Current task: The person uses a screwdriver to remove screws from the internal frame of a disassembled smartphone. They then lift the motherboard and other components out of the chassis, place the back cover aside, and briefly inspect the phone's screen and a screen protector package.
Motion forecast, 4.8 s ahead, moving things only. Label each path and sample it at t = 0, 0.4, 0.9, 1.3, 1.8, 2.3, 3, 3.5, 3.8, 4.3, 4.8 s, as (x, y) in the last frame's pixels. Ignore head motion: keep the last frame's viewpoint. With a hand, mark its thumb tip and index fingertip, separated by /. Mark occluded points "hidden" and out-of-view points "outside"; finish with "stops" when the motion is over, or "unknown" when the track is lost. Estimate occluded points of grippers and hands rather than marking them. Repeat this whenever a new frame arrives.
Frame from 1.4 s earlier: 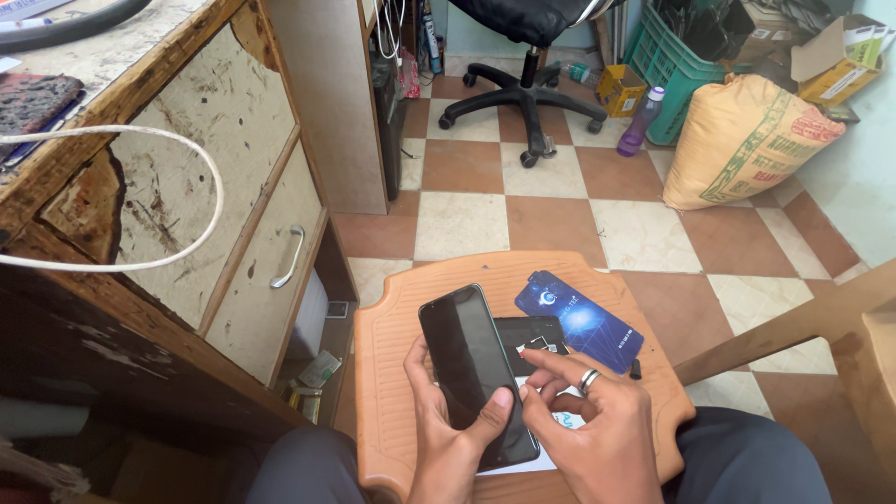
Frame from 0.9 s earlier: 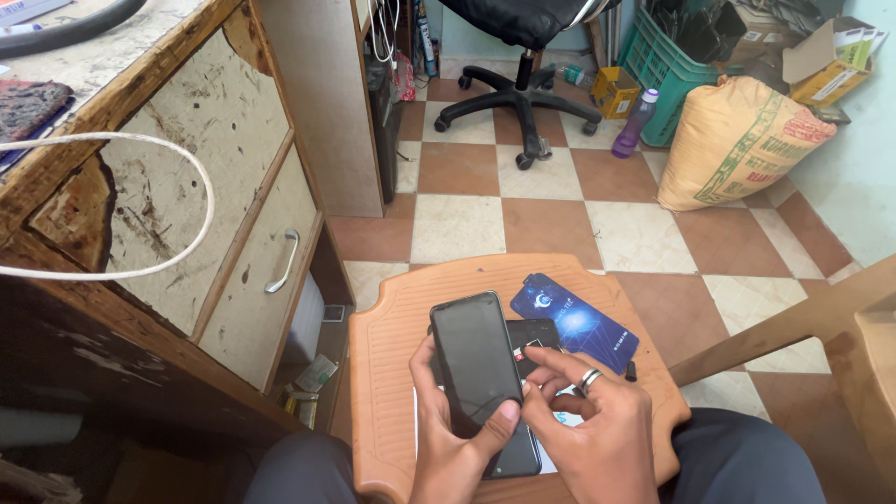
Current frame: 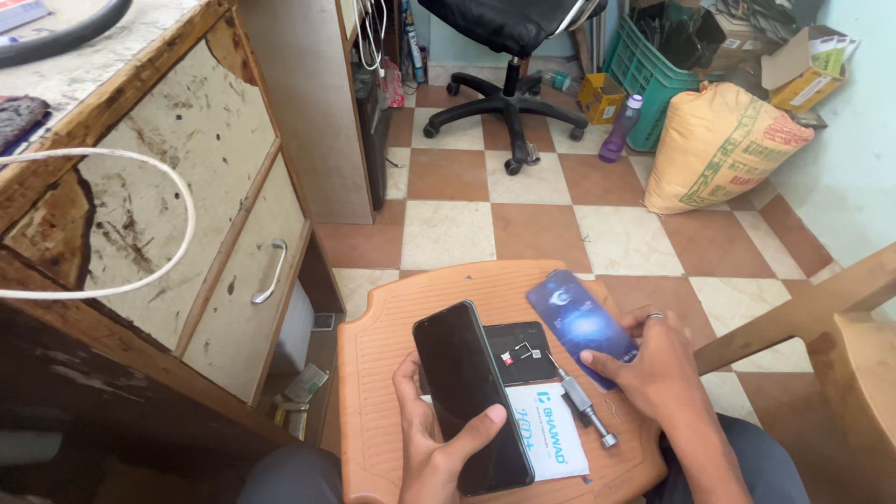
black smartphone: (473, 398) (478, 397) (471, 398) (468, 401) (480, 408) (487, 414) (493, 417) stops
blue screen protector package: (582, 329) (624, 295) (579, 323) (584, 340) (582, 342) (589, 334) (567, 295) (572, 294) (580, 296) (587, 300) (577, 300)
left hand: (500, 408)/(435, 339) (505, 410)/(439, 342) (501, 411)/(429, 340) (504, 408)/(448, 342) (525, 429)/(474, 352) (531, 442)/(482, 351) (540, 444)/(486, 347) (543, 443)/(488, 349) (539, 445)/(494, 356) (542, 444)/(491, 349) (540, 442)/(485, 342)
right hand: (587, 356)/(628, 326) (586, 353)/(578, 352) (533, 382)/(531, 368) (516, 393)/(524, 382) (522, 393)/(531, 383) (526, 378)/(535, 386) (526, 343)/(532, 355) (528, 337)/(532, 359) (548, 324)/(538, 351) (535, 352)/(540, 362) (543, 377)/(544, 364)

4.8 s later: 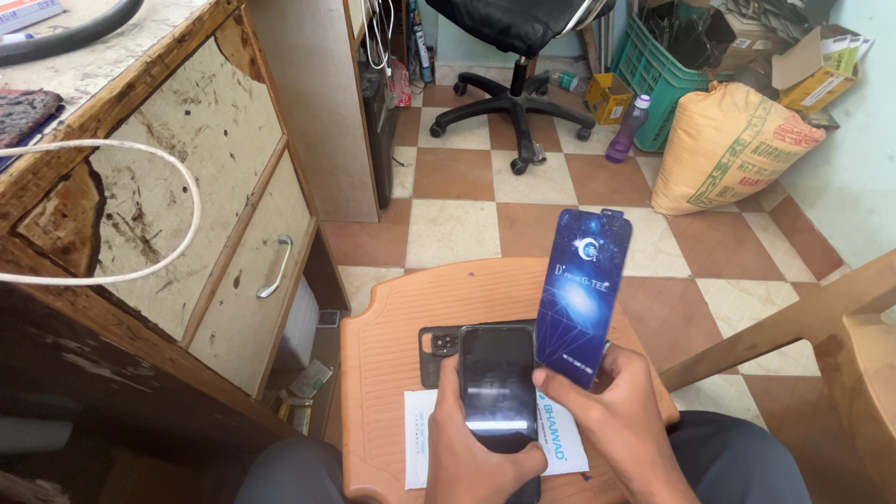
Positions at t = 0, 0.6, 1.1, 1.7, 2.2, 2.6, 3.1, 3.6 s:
blue screen protector package: (581, 298) (573, 305) (560, 306) (551, 298) (547, 300) (538, 301) (550, 280) (558, 280)
left hand: (543, 440)/(488, 340) (547, 440)/(474, 335) (542, 440)/(493, 342) (543, 449)/(488, 343) (544, 455)/(484, 340) (549, 457)/(485, 337) (550, 464)/(505, 349) (551, 473)/(510, 355)
right hand: (546, 375)/(548, 362) (535, 362)/(540, 375) (533, 358)/(533, 369) (530, 351)/(533, 369) (535, 352)/(541, 370) (533, 351)/(538, 363) (547, 351)/(542, 355) (558, 354)/(555, 348)

